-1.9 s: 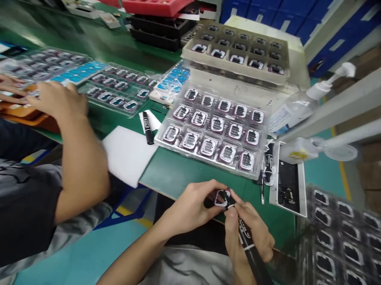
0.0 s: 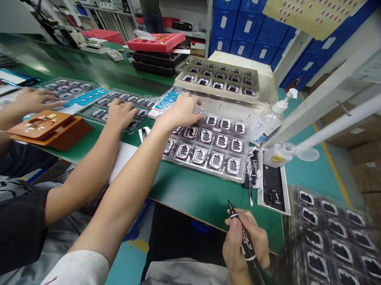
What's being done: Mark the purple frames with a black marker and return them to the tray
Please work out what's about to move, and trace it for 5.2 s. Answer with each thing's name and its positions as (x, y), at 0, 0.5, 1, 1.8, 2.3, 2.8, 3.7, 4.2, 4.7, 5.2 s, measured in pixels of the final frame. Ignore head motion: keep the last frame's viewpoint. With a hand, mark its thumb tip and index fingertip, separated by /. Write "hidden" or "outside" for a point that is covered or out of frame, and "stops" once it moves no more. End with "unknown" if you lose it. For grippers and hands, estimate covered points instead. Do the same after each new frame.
black marker: (245, 241) (243, 238) (242, 237) (240, 235) (236, 235) (233, 235) (236, 234) (233, 236) (239, 238) (245, 241)
purple frame with white insert: (205, 148) (200, 131) (196, 117) stops
purple frame with white insert: (211, 120) (212, 118) (208, 187) (212, 199) (212, 201) (211, 201) (211, 200) (210, 199) (212, 199) (213, 117)
left hand: (200, 116)/(201, 108) (214, 121)/(216, 115) (218, 202)/(215, 179) (213, 205)/(218, 196) (213, 204)/(219, 196) (213, 205)/(217, 196) (215, 209)/(216, 194) (215, 207)/(213, 196) (220, 216)/(215, 190) (215, 123)/(215, 111)

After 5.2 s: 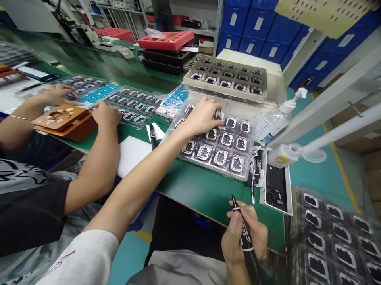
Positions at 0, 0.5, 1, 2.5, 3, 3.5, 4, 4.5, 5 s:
black marker: (245, 236) (245, 237) (245, 236) (238, 230) (233, 230) (236, 233) (235, 231) (237, 232) (240, 234)
purple frame with white insert: (232, 123) (232, 123) (209, 157) (215, 195) stops
left hand: (220, 122)/(221, 109) (233, 127)/(232, 119) (215, 151)/(211, 147) (217, 201)/(222, 192) (217, 201)/(221, 191) (216, 202)/(220, 192) (215, 203)/(220, 192) (219, 206)/(220, 191) (222, 209)/(219, 191)
right hand: (231, 212)/(238, 210) (230, 212)/(236, 211) (230, 214)/(237, 212) (221, 202)/(222, 199) (219, 200)/(219, 198) (220, 202)/(220, 199) (219, 202)/(218, 200) (221, 204)/(221, 200) (222, 209)/(226, 203)

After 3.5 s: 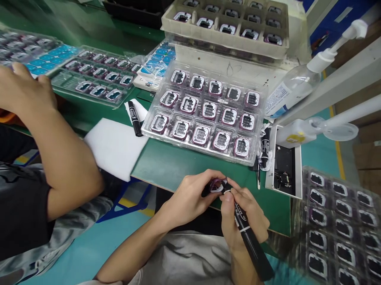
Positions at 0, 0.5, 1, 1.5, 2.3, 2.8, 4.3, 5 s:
black marker: (245, 230) (244, 228) (247, 229) (251, 233) (265, 239) (266, 239) (261, 235) (257, 226)
purple frame with white insert: (217, 186) (216, 186) (218, 186) (219, 187) (217, 182) (232, 141) (236, 94) (236, 94)
purple frame with white insert: (252, 99) (252, 99) (252, 99) (252, 99) (252, 99) (252, 99) (220, 180) (219, 185)
left hand: (219, 190)/(224, 180) (218, 191)/(223, 180) (223, 195)/(223, 178) (226, 199)/(222, 179) (228, 196)/(219, 175) (244, 153)/(242, 130) (231, 197)/(226, 169) (221, 191)/(226, 178)
right hand: (224, 192)/(225, 192) (223, 193)/(223, 192) (225, 195)/(227, 193) (228, 202)/(233, 197) (239, 205)/(250, 203) (243, 208)/(257, 209) (238, 205)/(245, 202) (228, 194)/(234, 191)

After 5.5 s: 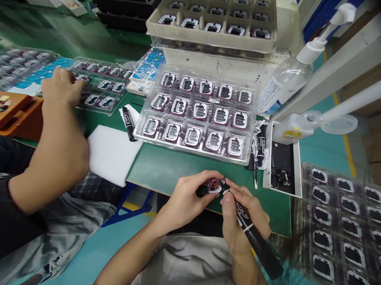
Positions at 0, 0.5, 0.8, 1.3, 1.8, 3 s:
black marker: (249, 227) (241, 229) (241, 228) (246, 231) (242, 230) (268, 246)
purple frame with white insert: (215, 186) (214, 186) (213, 186) (215, 188) (214, 187) (227, 174)
left hand: (218, 192)/(222, 179) (219, 191)/(222, 180) (218, 191)/(222, 180) (220, 193)/(223, 181) (219, 194)/(222, 180) (239, 190)/(240, 159)
right hand: (222, 195)/(227, 192) (221, 192)/(221, 193) (219, 192)/(219, 193) (224, 194)/(225, 195) (220, 195)/(222, 195) (253, 213)/(251, 210)

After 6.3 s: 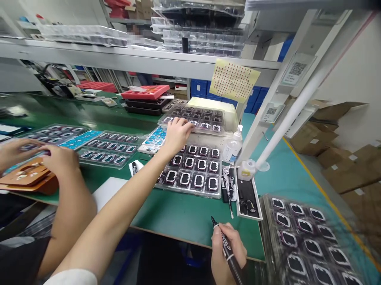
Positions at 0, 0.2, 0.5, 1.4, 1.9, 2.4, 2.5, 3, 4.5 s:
black marker: (227, 249) (227, 249) (227, 251) (228, 244) (230, 247) (233, 252) (231, 251) (230, 249) (220, 246)
purple frame with white insert: hidden hidden hidden (157, 174) (152, 174) (194, 209) (194, 209) (194, 213) (201, 221)
left hand: (191, 128)/(193, 129) (193, 125)/(194, 126) (194, 127)/(195, 128) (157, 176)/(159, 170) (159, 173)/(159, 170) (201, 211)/(204, 201) (200, 214)/(201, 195) (198, 223)/(199, 207) (202, 224)/(207, 212)
right hand: (216, 226)/(217, 228) (215, 226)/(218, 227) (215, 227)/(218, 226) (215, 227)/(220, 227) (215, 229)/(221, 228) (217, 229)/(221, 227) (217, 228)/(222, 228) (215, 227)/(218, 226) (206, 226)/(206, 222)

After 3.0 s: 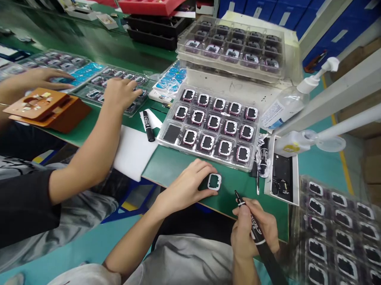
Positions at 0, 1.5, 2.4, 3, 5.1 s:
black marker: (257, 234) (248, 233) (246, 230) (246, 231) (245, 238)
purple frame with white insert: (214, 182) (222, 193) stops
left hand: (218, 193)/(221, 177) (223, 196)/(232, 186) (224, 196)/(231, 186) (224, 197)/(231, 186) (224, 204)/(228, 178)
right hand: (240, 205)/(243, 204) (230, 202)/(234, 201) (229, 199)/(230, 199) (231, 199)/(230, 200) (228, 207)/(230, 205)

